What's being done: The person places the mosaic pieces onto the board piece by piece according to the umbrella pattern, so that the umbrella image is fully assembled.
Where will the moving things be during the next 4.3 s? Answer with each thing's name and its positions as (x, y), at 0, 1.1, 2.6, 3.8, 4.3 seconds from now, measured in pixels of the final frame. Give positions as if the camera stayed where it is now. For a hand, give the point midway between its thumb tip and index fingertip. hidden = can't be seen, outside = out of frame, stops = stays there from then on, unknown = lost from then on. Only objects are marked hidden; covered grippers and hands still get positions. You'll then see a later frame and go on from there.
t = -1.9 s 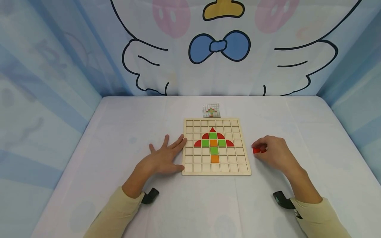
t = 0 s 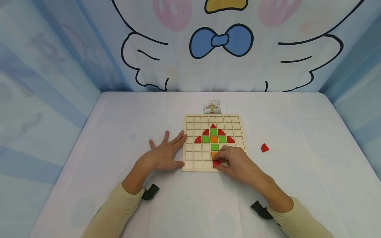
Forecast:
red quarter-circle mosaic piece: (265, 148) hidden (261, 146) (212, 163) (207, 163)
right hand: (216, 163) (237, 151) (260, 147) (212, 163) (207, 164)

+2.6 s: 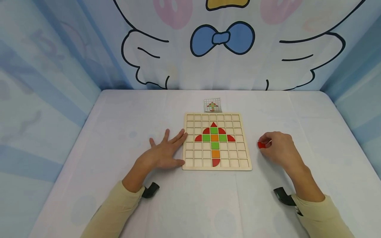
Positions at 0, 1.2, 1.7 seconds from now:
red quarter-circle mosaic piece: (261, 145) (212, 161) (208, 161)
right hand: (260, 146) (212, 162) (207, 163)

